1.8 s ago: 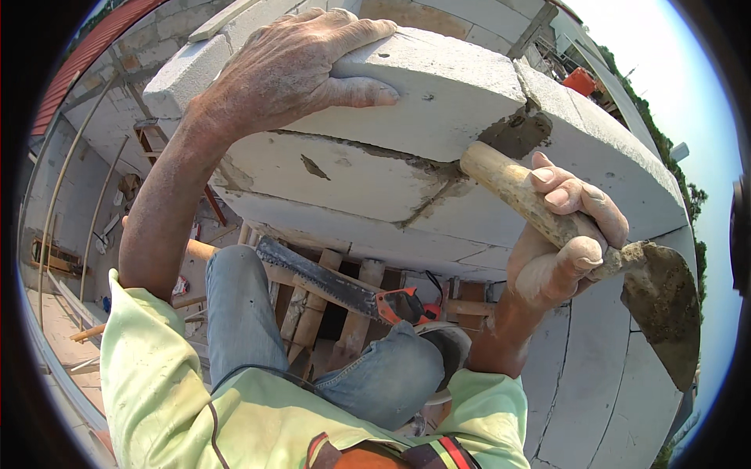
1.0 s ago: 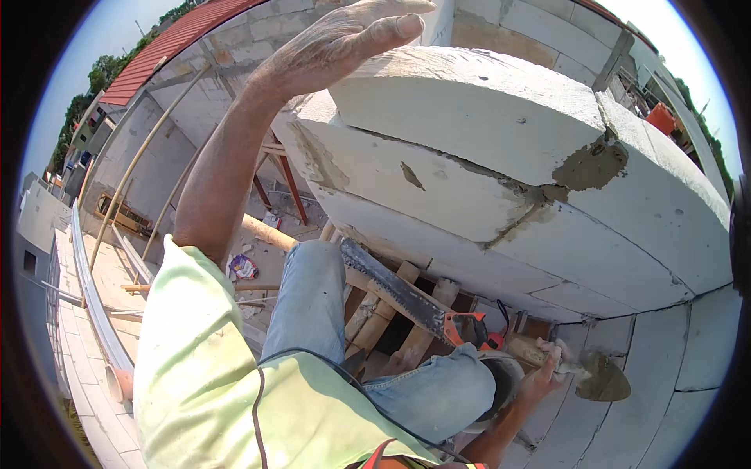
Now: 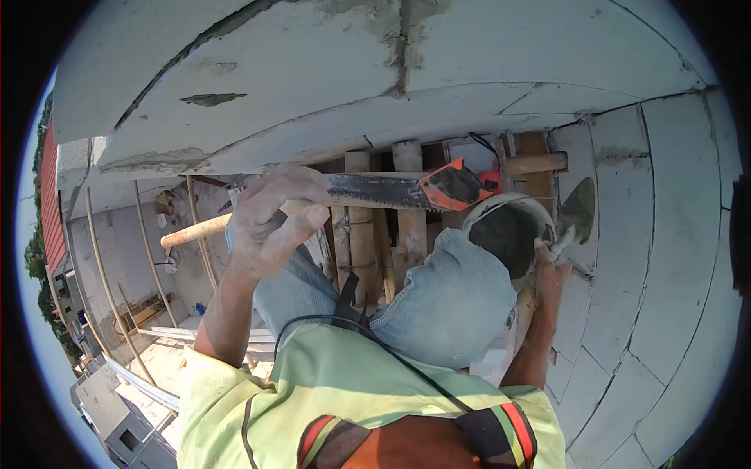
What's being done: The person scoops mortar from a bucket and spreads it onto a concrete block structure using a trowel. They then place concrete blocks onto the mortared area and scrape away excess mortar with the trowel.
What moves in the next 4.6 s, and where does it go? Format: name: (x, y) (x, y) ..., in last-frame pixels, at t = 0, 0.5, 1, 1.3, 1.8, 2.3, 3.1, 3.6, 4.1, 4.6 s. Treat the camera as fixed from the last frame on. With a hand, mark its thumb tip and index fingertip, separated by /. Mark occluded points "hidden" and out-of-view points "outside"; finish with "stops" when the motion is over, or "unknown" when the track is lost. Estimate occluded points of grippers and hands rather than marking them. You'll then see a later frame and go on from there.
trowel with wooden handle: (563, 240) (548, 282) (542, 300) (557, 286) (590, 297) (591, 318) (593, 433) (407, 424) (279, 451) (179, 420)
pale plastic mortar bucket with wire handle: (508, 234) (503, 243) (520, 247) (545, 230) (593, 235) (646, 326) hidden (80, 399) (121, 396) (206, 342)
left hand: (326, 220)/(318, 196) (475, 240)/(465, 228) (478, 249)/(482, 234) (494, 232)/(501, 197) (511, 246)/(514, 175) (473, 377)/(501, 236) outside/(40, 269) (194, 460)/(86, 309) (184, 443)/(113, 348) (189, 400)/(188, 373)
right hand: (537, 240)/(537, 246) (524, 281)/(523, 285) (521, 318)/(531, 317) (525, 312)/(534, 311) (563, 305)/(571, 321) (524, 414)/(578, 375) outside outside outside/(319, 465) outside/(245, 453)

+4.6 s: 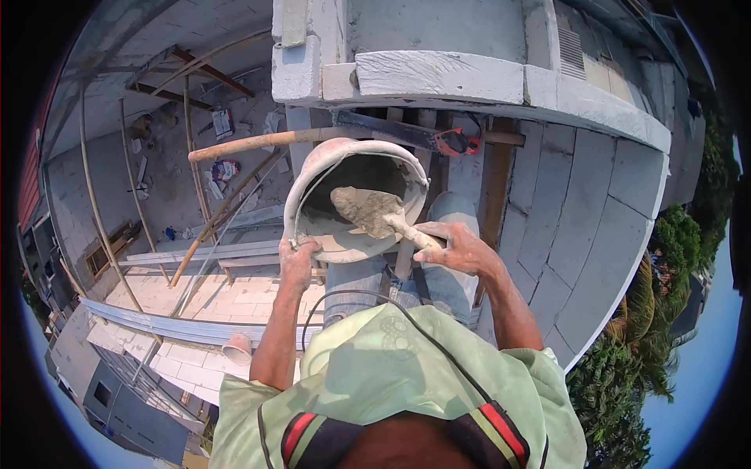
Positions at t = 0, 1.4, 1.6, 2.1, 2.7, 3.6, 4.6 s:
trowel with wooden handle: (391, 219) (409, 163) (416, 82) (410, 74) (405, 75) (399, 77) (355, 141)
pale plastic mortar bucket with wire handle: (356, 199) (331, 191) (324, 193) (315, 208) (318, 190) (304, 177) (293, 186)
left hand: (316, 247)/(309, 231) (302, 237)/(298, 223) (300, 241)/(292, 229) (297, 255)/(288, 243) (296, 243)/(288, 233) (285, 233)/(278, 220) (280, 240)/(239, 202)
right hand: (416, 262)/(415, 230) (433, 216)/(436, 179) (447, 129)/(440, 90) (445, 115)/(428, 77) (439, 109)/(426, 79) (431, 107)/(429, 94) (375, 172)/(376, 159)

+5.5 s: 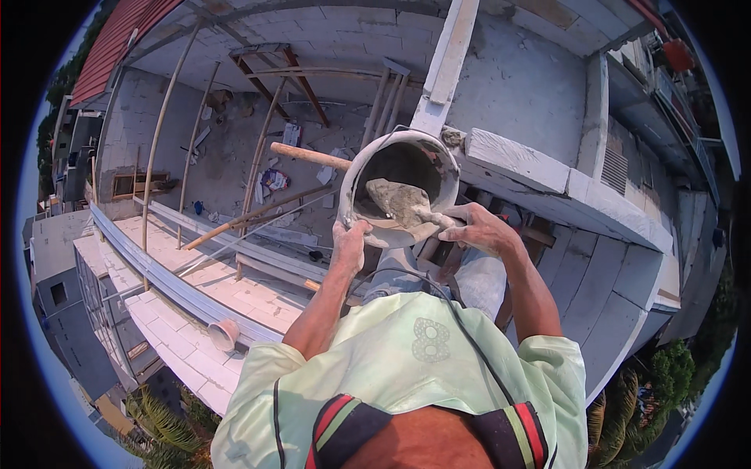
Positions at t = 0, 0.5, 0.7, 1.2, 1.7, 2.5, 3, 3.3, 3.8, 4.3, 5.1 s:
trowel with wooden handle: (422, 212) (495, 154) (485, 151) (485, 154) (488, 155) (451, 167) (450, 170) (455, 175) (476, 196) (440, 209) (393, 214)
pale plastic mortar bucket with wire handle: (399, 188) (362, 200) (354, 209) (354, 213) (356, 212) (352, 215) (355, 216) (357, 217) (367, 211) (388, 203) (385, 199)
left hand: (368, 228)/(359, 211) (338, 239)/(329, 231) (334, 249)/(323, 238) (331, 252)/(322, 242) (333, 250)/(326, 239) (327, 250)/(319, 236) (327, 249)/(321, 232) (328, 251)/(321, 236) (341, 246)/(334, 232) (357, 238)/(349, 226) (355, 237)/(336, 198)
right hand: (444, 241)/(437, 225) (506, 182)/(510, 170) (497, 171)/(499, 165) (493, 174)/(497, 168) (497, 174)/(500, 168) (427, 178)/(446, 177) (417, 181)/(440, 185) (420, 193)/(446, 193) (442, 223)/(464, 218) (448, 247)/(454, 229) (407, 230)/(405, 220)

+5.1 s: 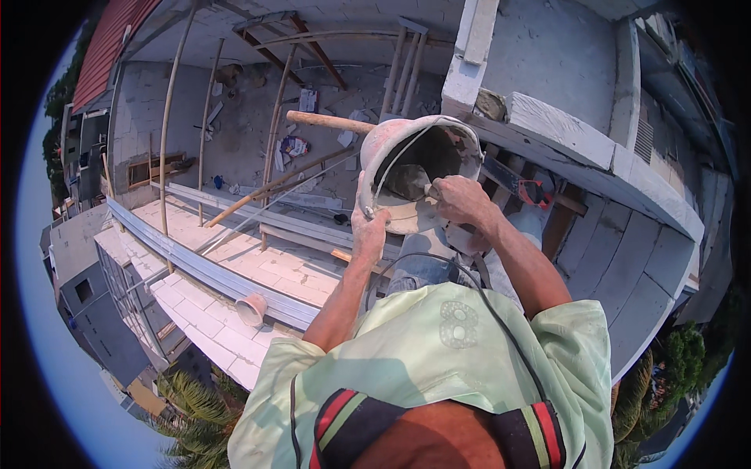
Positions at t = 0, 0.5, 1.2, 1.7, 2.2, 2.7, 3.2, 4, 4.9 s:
trowel with wooden handle: (427, 188) (441, 191) (501, 161) (522, 158) (535, 164) (542, 157) (536, 166) (517, 179) (455, 177)
pale plastic mortar bucket with wire handle: (419, 172) (409, 174) (401, 190) (403, 188) (405, 194) (403, 192) (404, 191) (413, 184) (426, 178)
left hand: (387, 215)/(364, 173) (380, 217)/(370, 202) (376, 226)/(368, 211) (378, 226)/(368, 210) (378, 231)/(371, 218) (377, 228)/(369, 215) (379, 229)/(370, 215) (382, 219)/(376, 202) (396, 215)/(385, 190)
right hand: (443, 205)/(441, 193) (466, 222)/(468, 199) (503, 186)/(506, 186) (519, 177)/(517, 176) (530, 188)/(539, 187) (540, 184)/(551, 183) (540, 199)/(546, 192) (509, 209)/(525, 204) (461, 195)/(464, 189)

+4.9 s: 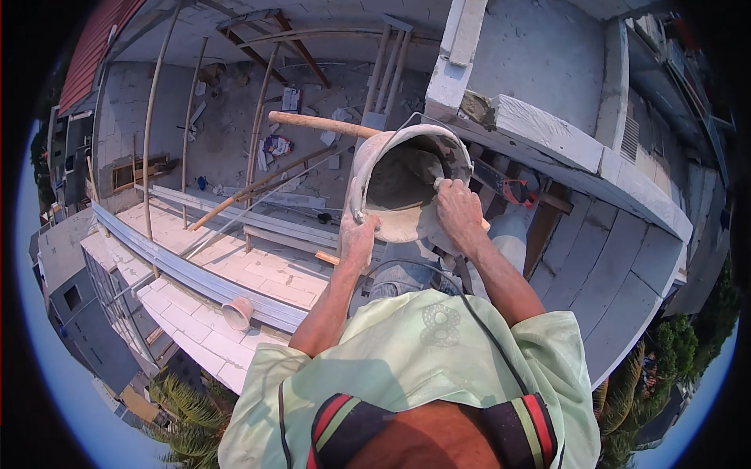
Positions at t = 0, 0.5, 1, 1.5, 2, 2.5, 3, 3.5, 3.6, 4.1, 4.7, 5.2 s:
trowel with wooden handle: (438, 179) (407, 193) (484, 169) (523, 129) (514, 127) (480, 135) (369, 175) (501, 246) stops
pale plastic mortar bucket with wire handle: (408, 182) (417, 180) (384, 176) (369, 189) (374, 187) (388, 185) (412, 187) (504, 228) (514, 231) (607, 297) (533, 246) (535, 251)
left hand: (378, 221)/(366, 194) (376, 219)/(361, 185) (358, 220)/(351, 204) (355, 231)/(344, 210) (353, 229)/(342, 209) (344, 224)/(335, 205) (340, 217)/(333, 195) (369, 194)/(376, 171) (382, 188)/(392, 165) (531, 219)/(527, 164) (404, 218)/(409, 199) (412, 216)/(413, 196)
right hand: (445, 198)/(447, 192) (415, 214)/(425, 200) (493, 201)/(504, 178) (533, 163)/(532, 142) (529, 152)/(530, 141) (506, 171)/(517, 159) (418, 197)/(424, 184) (509, 212)/(495, 190) (519, 227)/(506, 202) (554, 289)/(538, 284) (506, 258)/(500, 258) (488, 290)/(478, 296)

